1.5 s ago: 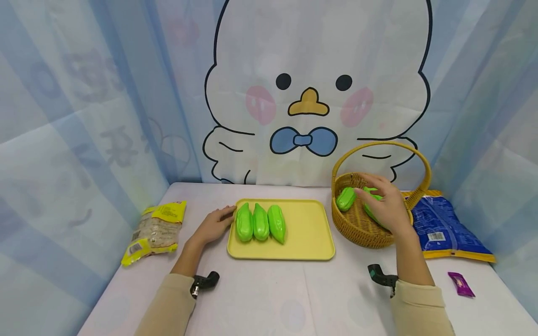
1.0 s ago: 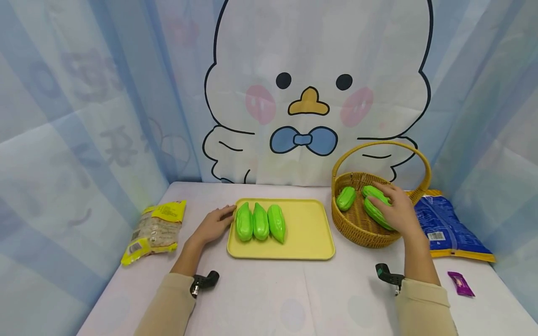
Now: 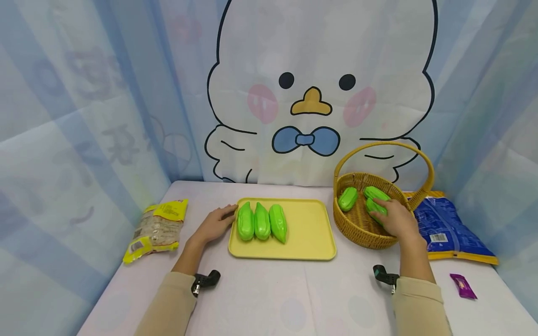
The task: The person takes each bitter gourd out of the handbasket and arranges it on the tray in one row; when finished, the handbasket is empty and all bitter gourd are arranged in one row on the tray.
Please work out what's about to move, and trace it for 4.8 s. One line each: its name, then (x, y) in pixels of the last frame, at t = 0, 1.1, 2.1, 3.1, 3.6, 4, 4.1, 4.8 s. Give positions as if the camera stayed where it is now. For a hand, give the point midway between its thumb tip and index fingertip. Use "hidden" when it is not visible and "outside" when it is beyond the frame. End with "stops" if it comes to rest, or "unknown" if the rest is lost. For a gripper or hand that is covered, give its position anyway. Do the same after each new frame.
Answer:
green bitter gourd: (376, 211) (375, 212) (370, 194) (336, 196) (319, 203) (309, 206) (308, 207) (298, 217)
right hand: (372, 205) (369, 211) (367, 187) (337, 192) (317, 201) (308, 205) (306, 206) (296, 214)

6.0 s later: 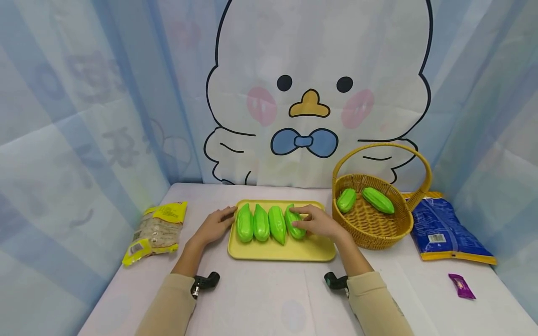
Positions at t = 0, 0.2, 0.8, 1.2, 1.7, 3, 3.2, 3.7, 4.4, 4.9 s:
right hand: (291, 216) (290, 216) (290, 216) (289, 217) (290, 216) (342, 190) (348, 186) (348, 187) (345, 188) (344, 192)

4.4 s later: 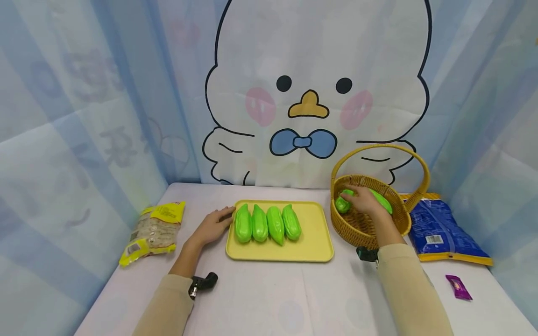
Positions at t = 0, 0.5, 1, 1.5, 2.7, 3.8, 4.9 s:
green bitter gourd: (344, 202) (344, 202) (345, 203) (347, 198) (346, 192) (330, 202) (312, 213)
right hand: (343, 189) (342, 193) (342, 195) (344, 191) (345, 187) (329, 199) (309, 209)

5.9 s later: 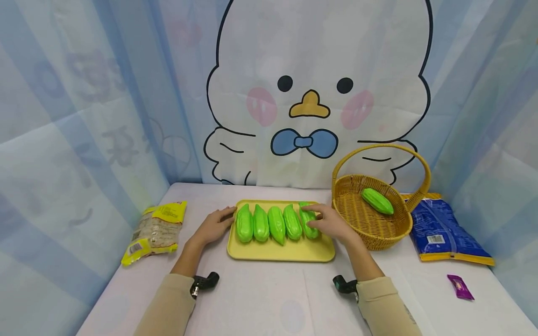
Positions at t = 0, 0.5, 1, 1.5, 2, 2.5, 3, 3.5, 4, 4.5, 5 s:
right hand: (305, 215) (304, 216) (304, 216) (303, 217) (303, 217) (305, 213) (323, 195) (350, 188) (362, 189) (367, 193) (367, 198)

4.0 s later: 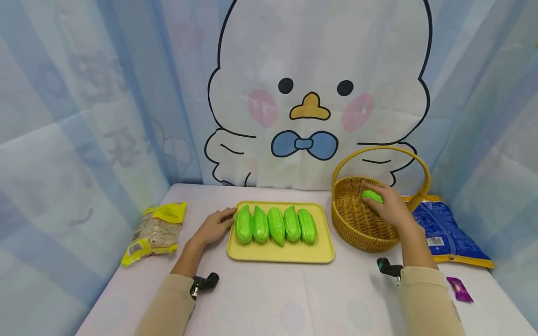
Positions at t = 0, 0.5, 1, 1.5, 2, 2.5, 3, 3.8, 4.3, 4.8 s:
green bitter gourd: (374, 198) (373, 200) (372, 200) (369, 207) (365, 204) (359, 198) (356, 198) (334, 212) (323, 218) (321, 221)
right hand: (362, 190) (367, 194) (367, 200) (364, 202) (360, 199) (353, 193) (350, 192) (330, 208) (319, 216) (316, 217)

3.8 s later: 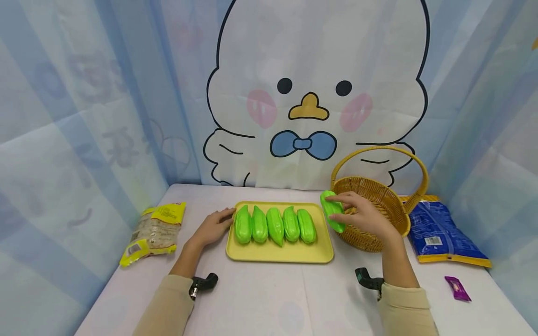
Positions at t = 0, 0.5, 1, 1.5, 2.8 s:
green bitter gourd: (333, 212) (323, 218) (320, 221) (319, 223) (320, 231)
right hand: (329, 208) (318, 216) (315, 217) (314, 219) (316, 224)

